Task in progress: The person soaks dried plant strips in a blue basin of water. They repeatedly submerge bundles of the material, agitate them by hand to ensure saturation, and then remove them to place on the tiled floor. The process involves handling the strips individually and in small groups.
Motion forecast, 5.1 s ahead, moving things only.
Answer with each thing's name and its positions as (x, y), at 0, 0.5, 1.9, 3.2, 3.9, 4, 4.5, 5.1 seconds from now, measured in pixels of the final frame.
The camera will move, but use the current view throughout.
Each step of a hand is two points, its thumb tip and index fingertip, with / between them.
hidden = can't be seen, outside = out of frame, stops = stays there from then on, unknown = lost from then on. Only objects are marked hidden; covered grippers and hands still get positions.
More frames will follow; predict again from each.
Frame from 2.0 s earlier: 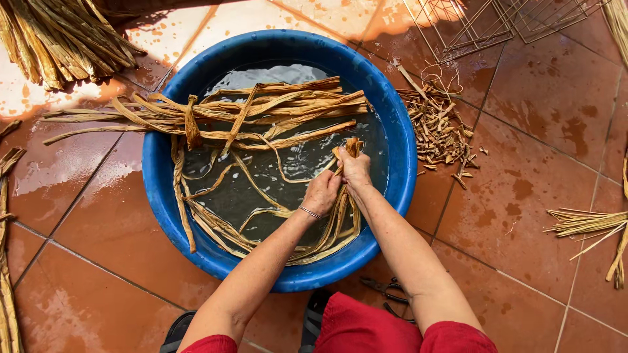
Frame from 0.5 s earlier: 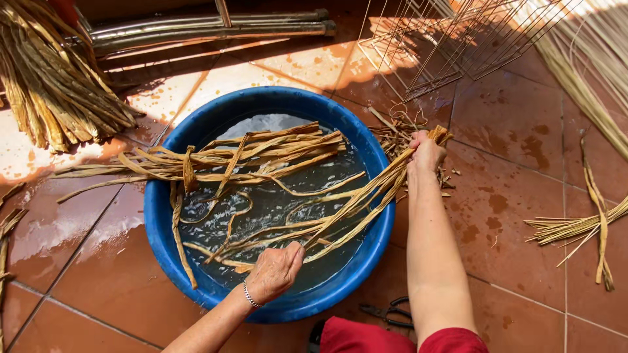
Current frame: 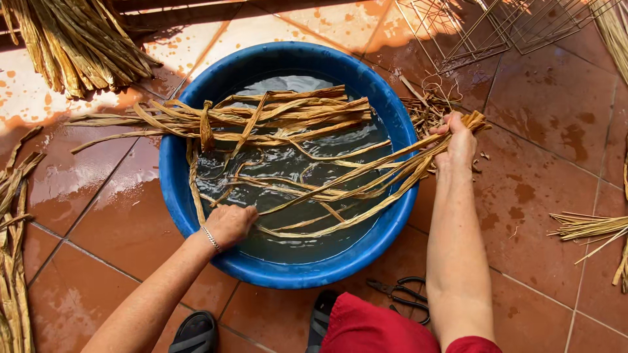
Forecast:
bunch of long tan plant strips: (363, 186) (337, 221) (326, 213) (321, 228) (324, 233) (326, 232) (320, 235) (335, 204)
left hand: (255, 219)/(251, 219) (327, 165)/(325, 150) (299, 226)/(291, 227) (333, 165)/(332, 170) (338, 173)/(338, 176) (339, 176)/(340, 175) (333, 166)/(334, 179) (337, 186)/(330, 191)
right hand: (459, 113)/(450, 116) (371, 146)/(370, 150) (369, 137)/(366, 142) (330, 151)/(330, 154) (338, 145)/(339, 153) (339, 142)/(341, 151) (338, 145)/(335, 150) (380, 118)/(377, 124)

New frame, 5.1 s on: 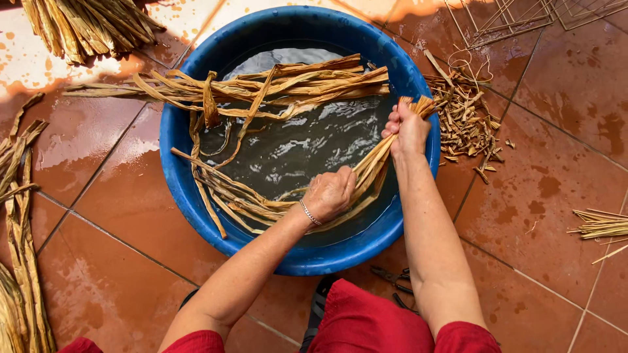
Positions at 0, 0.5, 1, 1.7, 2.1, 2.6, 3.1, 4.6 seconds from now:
bunch of long tan plant strips: (348, 191) (371, 168) (378, 160) (396, 179) (386, 165) (404, 156) (406, 153) (377, 137)
left hand: (352, 174)/(344, 179) (320, 197)/(310, 200) (252, 179)/(260, 165) (383, 203)/(384, 179) (301, 193)/(303, 186) (292, 187)/(297, 182) (293, 160)/(286, 172) (381, 154)/(373, 94)
right hand: (406, 99)/(402, 106) (477, 88)/(478, 91) (497, 90)/(487, 98) (484, 99)/(476, 108) (528, 116)/(518, 121) (527, 119)/(518, 126) (507, 121)/(502, 129) (388, 85)/(395, 82)

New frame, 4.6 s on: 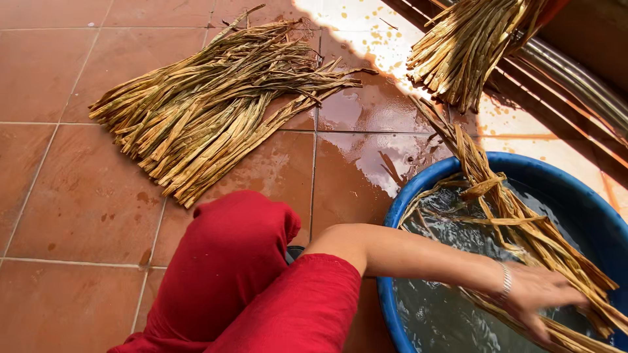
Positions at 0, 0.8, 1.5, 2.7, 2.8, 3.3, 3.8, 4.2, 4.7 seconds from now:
bunch of long tan plant strips: (545, 331) (509, 176) (435, 203) (386, 116) (359, 77) (238, 113) (243, 107) hidden hidden
left hand: (548, 349)/(597, 307) (541, 167)/(530, 174) (391, 176)/(376, 208) (313, 118)/(316, 114) (294, 91)/(297, 86) (213, 141)/(210, 132) (211, 140)/(199, 115) (214, 103)/(211, 87) (408, 181)/(413, 184)
right hand: (623, 319)/outside (462, 193)/(471, 163) (456, 223)/(460, 210) (463, 198)/(469, 178) (446, 180)/(452, 158) (416, 164)/(416, 148) (442, 206)/(446, 194) (442, 227)/(450, 221) (455, 276)/(456, 282)

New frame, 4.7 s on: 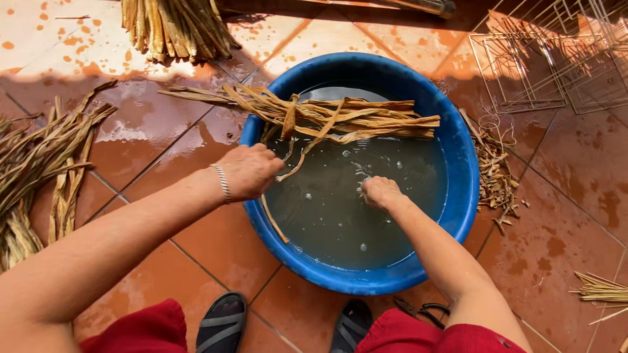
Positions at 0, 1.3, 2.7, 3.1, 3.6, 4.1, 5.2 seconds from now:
small bunch of tan plant strips: hidden (316, 229) (348, 222) (329, 215) (341, 239) (338, 253) (351, 229)
left hand: (264, 177)/(270, 173) (373, 184)/(372, 200) (339, 234)/(329, 236) (314, 210)/(306, 201) (348, 204)/(342, 203) (362, 196)/(364, 198) (379, 217)/(375, 220)
right hand: (364, 194)/(368, 196) (378, 160)/(369, 171) (430, 149)/(419, 156) (411, 139)/(410, 141) (399, 155)/(402, 157) (374, 159)/(376, 161) (414, 146)/(410, 152)

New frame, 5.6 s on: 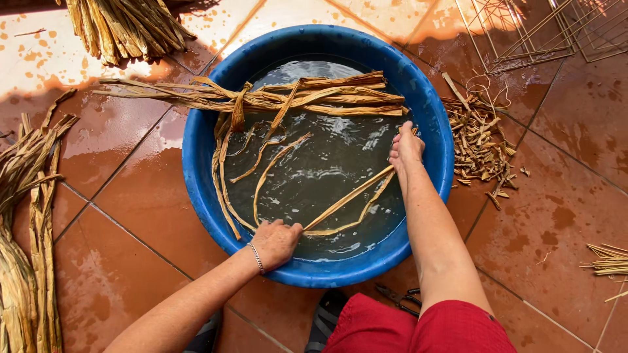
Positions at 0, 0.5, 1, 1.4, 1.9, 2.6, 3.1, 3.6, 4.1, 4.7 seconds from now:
tied bundle of tan plant strips: (285, 98) (285, 98) (289, 126) (291, 144) (291, 144) (292, 168) (299, 159) (302, 158) (298, 172) (296, 160)
small bunch of tan plant strips: (329, 216) (317, 208) (334, 225) (334, 240) (331, 236) (334, 247) (341, 238) (337, 228) (334, 218) (337, 216)
left hand: (295, 236)/(295, 235) (277, 244)/(275, 238) (349, 179)/(344, 178) (351, 173)/(350, 182) (359, 189)/(351, 197) (290, 202)/(286, 203) (320, 194)/(310, 186) (304, 114)/(297, 103) (332, 188)/(325, 190) (349, 183)/(345, 158)
right hand: (406, 120)/(398, 139) (378, 120)/(382, 124) (363, 151)/(365, 156) (353, 154)/(347, 159) (366, 145)/(362, 154) (384, 138)/(384, 139) (372, 150)/(380, 152) (374, 150)/(370, 156) (369, 157)/(367, 157) (356, 158)/(355, 154)

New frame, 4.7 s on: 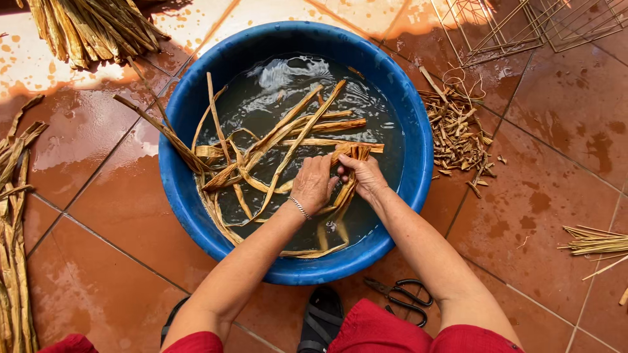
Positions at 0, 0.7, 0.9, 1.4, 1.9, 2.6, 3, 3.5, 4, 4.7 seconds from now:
small bunch of tan plant strips: (324, 216) (328, 222) (332, 229) (328, 190) (323, 206) (326, 206) (323, 215) (321, 219) (327, 208) (318, 213)
left hand: (335, 181)/(330, 157) (340, 168)/(339, 174) (345, 185)/(341, 180) (315, 197)/(308, 199) (310, 203)/(301, 197) (321, 175)/(319, 177) (330, 170)/(333, 171) (338, 172)/(337, 176) (319, 220)/(309, 223) (299, 177)/(291, 174)
right hand: (341, 156)/(340, 151) (335, 152)/(335, 155) (344, 151)/(344, 157) (402, 108)/(393, 115) (359, 144)/(358, 142) (359, 139)/(364, 137) (337, 159)/(336, 154) (340, 156)/(340, 154) (371, 129)/(372, 135) (349, 143)/(353, 145)

